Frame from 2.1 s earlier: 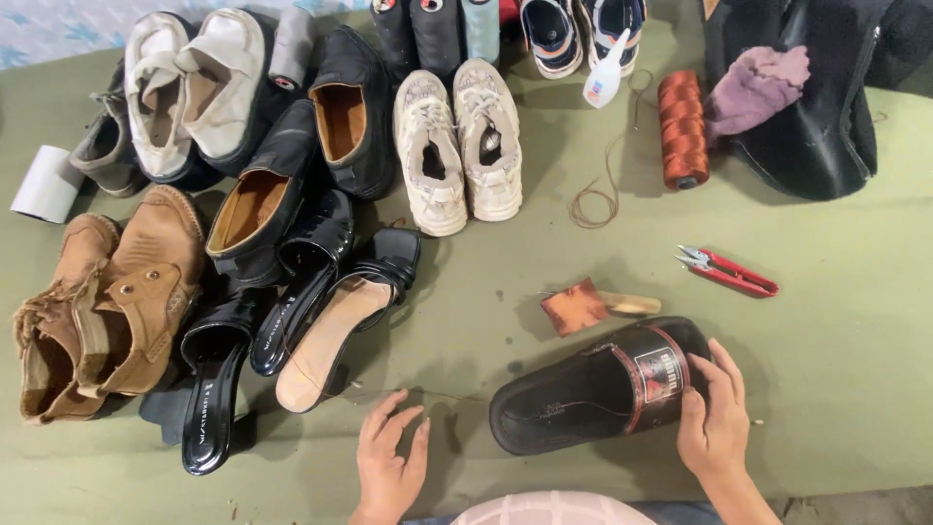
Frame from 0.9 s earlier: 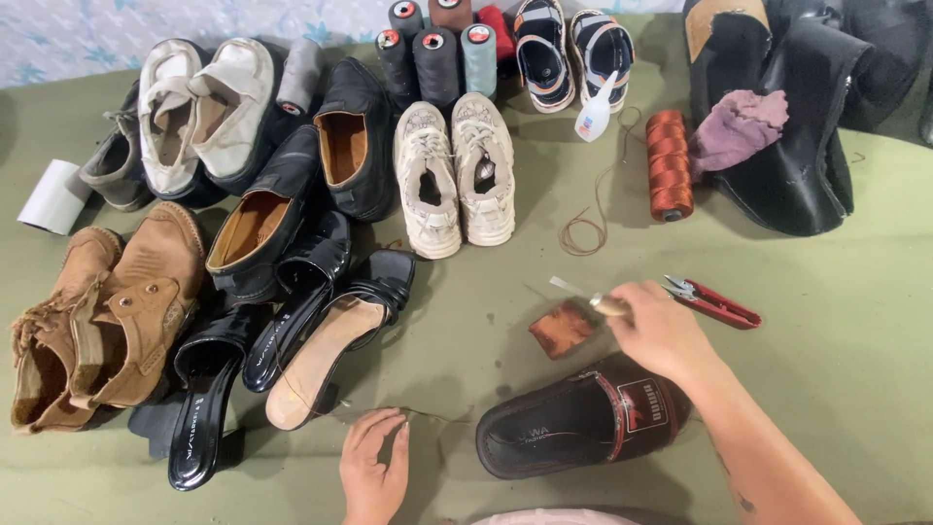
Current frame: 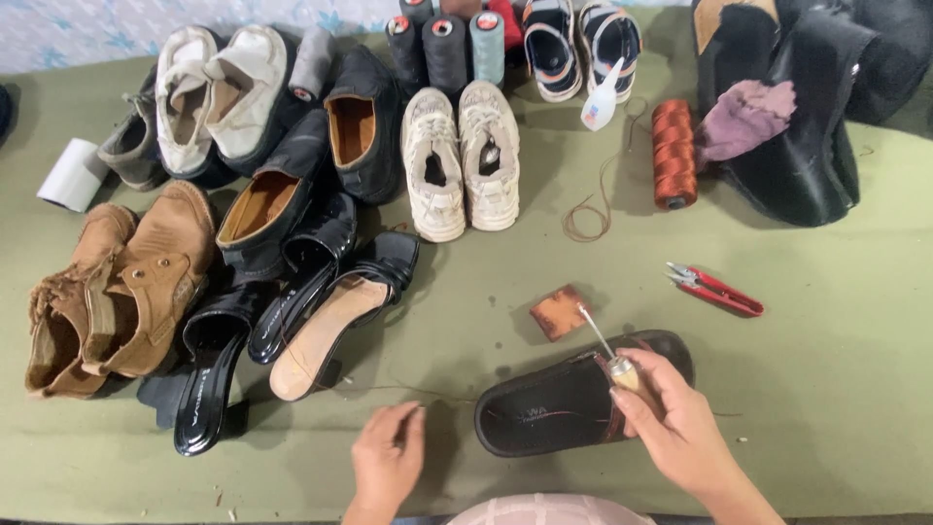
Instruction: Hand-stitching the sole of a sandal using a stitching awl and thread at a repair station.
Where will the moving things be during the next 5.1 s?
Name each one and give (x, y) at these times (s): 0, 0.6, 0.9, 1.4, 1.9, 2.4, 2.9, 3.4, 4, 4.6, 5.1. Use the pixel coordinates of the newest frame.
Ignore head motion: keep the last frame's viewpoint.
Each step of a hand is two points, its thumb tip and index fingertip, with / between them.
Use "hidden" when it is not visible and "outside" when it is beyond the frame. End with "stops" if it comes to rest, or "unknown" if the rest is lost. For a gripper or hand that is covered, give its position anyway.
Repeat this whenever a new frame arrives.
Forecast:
black slide sandal with red-trimmed strap: (580, 397) (588, 393) (589, 394) (588, 393) (589, 391) (591, 392) (592, 389) (591, 389) (591, 387) (591, 380) (590, 377)
wooden-handled stitching awl: (620, 366) (553, 451) (548, 454) (544, 456) (543, 452) (540, 451) (541, 451) (541, 452) (541, 451) (525, 437) (521, 441)
left hand: (418, 416)/(418, 407) (495, 430)/(482, 403) (497, 431)/(482, 404) (497, 434)/(484, 402) (493, 438)/(483, 412) (493, 437)/(482, 412) (494, 436)/(482, 411) (494, 436)/(482, 411) (494, 435)/(482, 410) (490, 429)/(487, 407) (490, 432)/(484, 402)
right hand: (622, 396)/(618, 361) (565, 473)/(550, 429) (559, 476)/(544, 433) (556, 476)/(541, 432) (560, 476)/(539, 435) (557, 473)/(537, 434) (561, 474)/(539, 434) (560, 475)/(538, 433) (561, 473)/(539, 432) (547, 472)/(527, 429) (550, 477)/(525, 430)

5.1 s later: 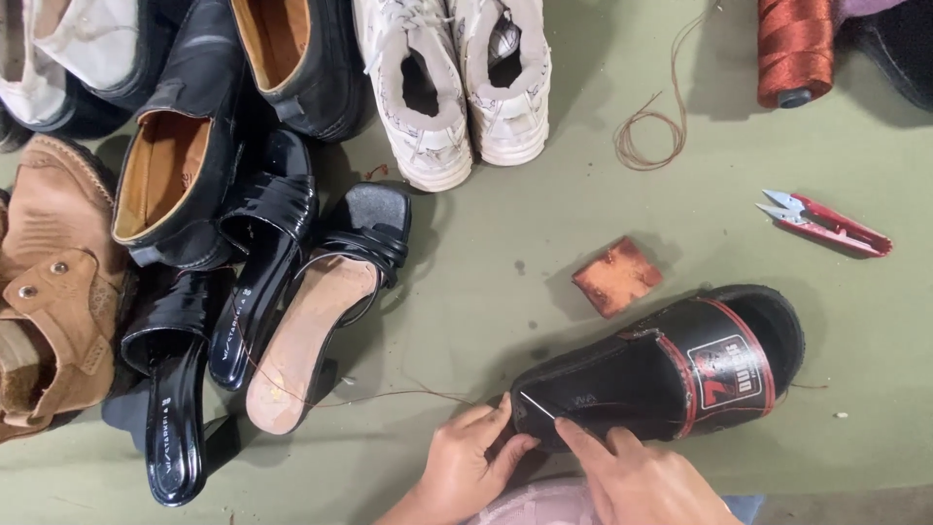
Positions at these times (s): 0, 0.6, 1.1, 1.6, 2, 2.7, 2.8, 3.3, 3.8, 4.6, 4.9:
black slide sandal with red-trimmed strap: (657, 372) (651, 372) (657, 378) (650, 389) (649, 394) (644, 392) (644, 393) (660, 388) outside outside outside
wooden-handled stitching awl: (561, 424) (550, 414) (547, 408) (578, 456) (578, 464) (575, 461) (576, 462) (582, 429) (622, 508) outside outside
length of brown stitching thread: (440, 394) (440, 394) (440, 394) (440, 394) (470, 400) (484, 394) (481, 392) (427, 508) stops
left hand: (529, 439)/(516, 399) (526, 436)/(513, 395) (528, 442)/(515, 403) (490, 455)/(495, 458) (500, 409)/(505, 407) (510, 392)/(513, 397) (498, 395)/(504, 400) (506, 468)/(462, 364) outside/(607, 515) outside outside
right hand: (602, 474)/(568, 420) (588, 462)/(558, 412) (575, 457)/(553, 404) (596, 476)/(573, 436) (595, 484)/(571, 445) (592, 481)/(569, 444) (591, 483)/(568, 445) (592, 454)/(571, 419) (621, 516)/(612, 503) outside outside

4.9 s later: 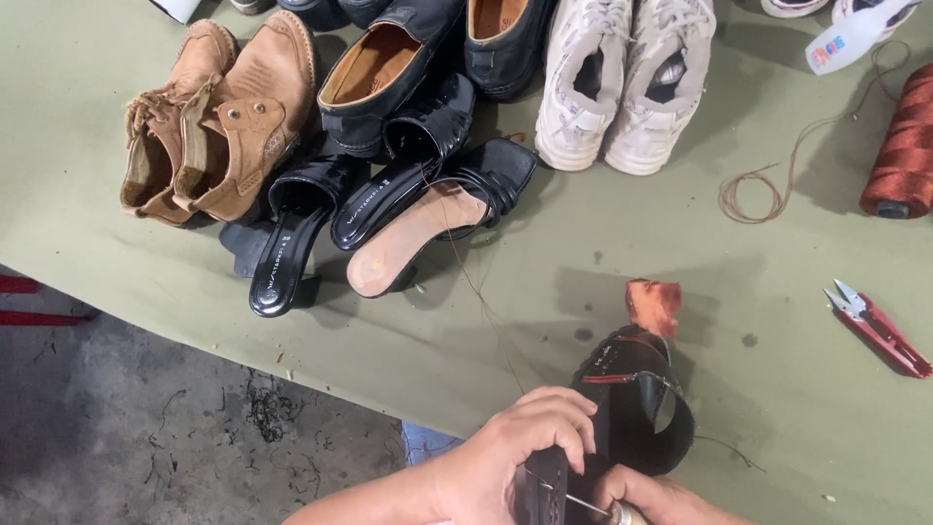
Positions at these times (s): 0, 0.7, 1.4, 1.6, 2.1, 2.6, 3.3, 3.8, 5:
black slide sandal with red-trimmed strap: (615, 426) (611, 432) (619, 434) (619, 429) (639, 380) (623, 372) (647, 407) (650, 407) (644, 402)
wooden-handled stitching awl: (620, 513) outside outside (610, 523) (643, 471) (596, 458) (623, 472) stops
length of brown stitching thread: (503, 347) (498, 348) (498, 340) (499, 334) (508, 312) (506, 318) (506, 332) (514, 359) (511, 339)
left hand: outside/(573, 471) outside/(568, 478) outside/(574, 485) outside/(567, 478) (559, 464)/(571, 396) (536, 398)/(523, 382) (557, 412)/(543, 413) (550, 427)/(541, 431) (547, 419)/(560, 416)
right hand: (603, 524)/(608, 521) outside outside outside (658, 510)/(613, 460) (591, 478)/(581, 437) (619, 497)/(611, 453) (619, 492)/(611, 448) (626, 491)/(616, 462)

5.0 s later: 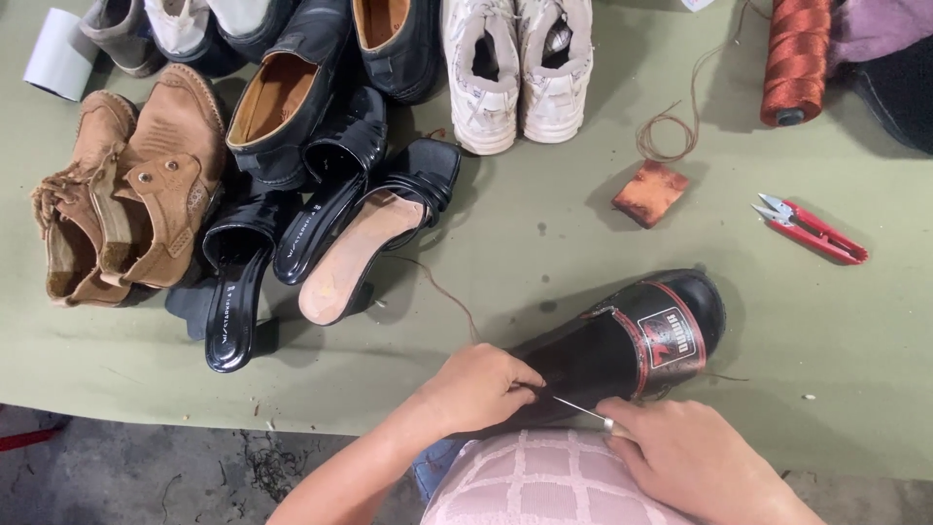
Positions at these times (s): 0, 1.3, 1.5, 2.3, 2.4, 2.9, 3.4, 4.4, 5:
black slide sandal with red-trimmed strap: (612, 350) (564, 374) (564, 374) (593, 352) (593, 357) (593, 351) (583, 348) (583, 348) (601, 357)
wooden-handled stitching awl: (609, 424) (729, 275) (671, 258) (704, 240) stops
length of brown stitching thread: (472, 324) (414, 288) (412, 335) (469, 336) (464, 337) (452, 324) (468, 310) (412, 344) (437, 357)
left hand: (527, 391)/(540, 386) (425, 343)/(439, 346) (503, 395)/(520, 398) (480, 378)/(455, 413) (491, 369)/(455, 402) (471, 331)/(496, 350) (488, 332)/(496, 329) (371, 312)/(376, 296) (477, 406)/(471, 418)
right hand: (617, 439)/(604, 414) (704, 294)/(720, 258) (651, 292)/(656, 248) (629, 459)/(659, 477) (623, 447)/(631, 470) (790, 401)/(747, 451) (675, 450)/(671, 456) (654, 369)/(638, 377) (671, 388)/(689, 366)

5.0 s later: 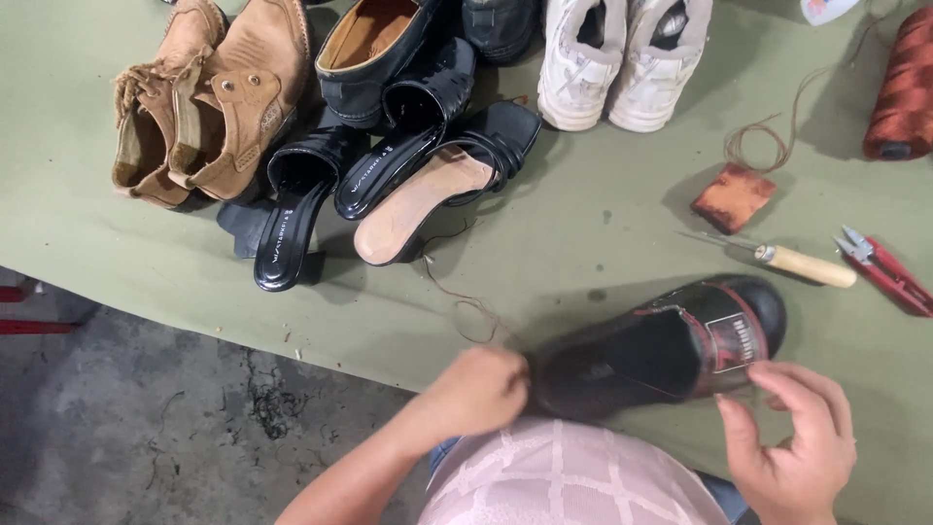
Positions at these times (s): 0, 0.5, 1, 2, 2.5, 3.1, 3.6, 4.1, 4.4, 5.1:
black slide sandal with red-trimmed strap: (659, 347) (679, 341) (682, 350) (687, 342) (682, 342) (677, 342) (681, 340) (685, 336) (686, 334) (676, 344)
length of brown stitching thread: (481, 318) (482, 322) (468, 304) (480, 301) (498, 310) (490, 303) (482, 315) (475, 296) (481, 294) (487, 303)
left hand: (513, 373)/(504, 385) (530, 379)/(531, 388) (534, 355)/(514, 367) (517, 322)/(516, 328) (549, 354)/(506, 379) (530, 332)/(528, 347) (562, 343)/(567, 337) (549, 302)/(553, 316) (559, 286)/(558, 305) (485, 288)/(491, 297)
right hand: (724, 393)/(748, 375) (590, 393)/(596, 369) (590, 386)/(603, 392) (593, 383)/(604, 387) (579, 385)/(591, 369) (585, 379)/(591, 378) (579, 378)/(589, 359) (582, 367)/(590, 357) (589, 363)/(596, 367) (845, 290)/(846, 285)

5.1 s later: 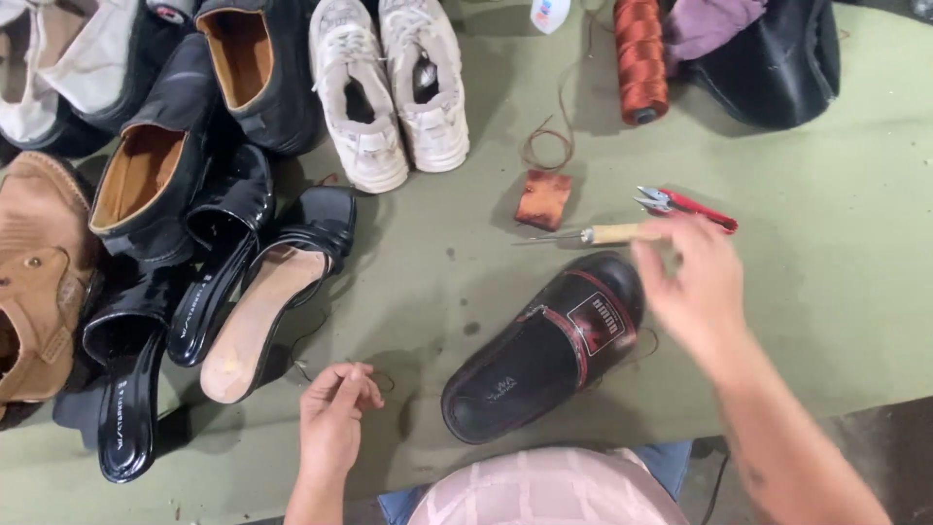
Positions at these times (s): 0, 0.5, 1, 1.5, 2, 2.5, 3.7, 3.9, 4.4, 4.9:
black slide sandal with red-trimmed strap: (547, 347) (547, 347) (546, 350) (544, 329) (549, 329) stops
wooden-handled stitching awl: (601, 235) (641, 253) (581, 345) (528, 403) (521, 406) (517, 406) (508, 402) (505, 399) (495, 391) (485, 388)
length of brown stitching thread: (379, 379) (385, 353) stops
left hand: (358, 375)/(367, 380) (347, 365)/(351, 360) (469, 424)/(437, 413) (444, 379)/(436, 369) (446, 388)/(442, 373) (448, 396)/(441, 371) stops
right hand: (639, 254)/(639, 249) (660, 283)/(667, 281) (587, 382)/(578, 344) (534, 433)/(525, 382) (533, 432)/(512, 387) (531, 431)/(507, 389) (525, 425)/(498, 383) (522, 431)/(496, 386) (512, 420)/(487, 381) (492, 410)/(477, 372)

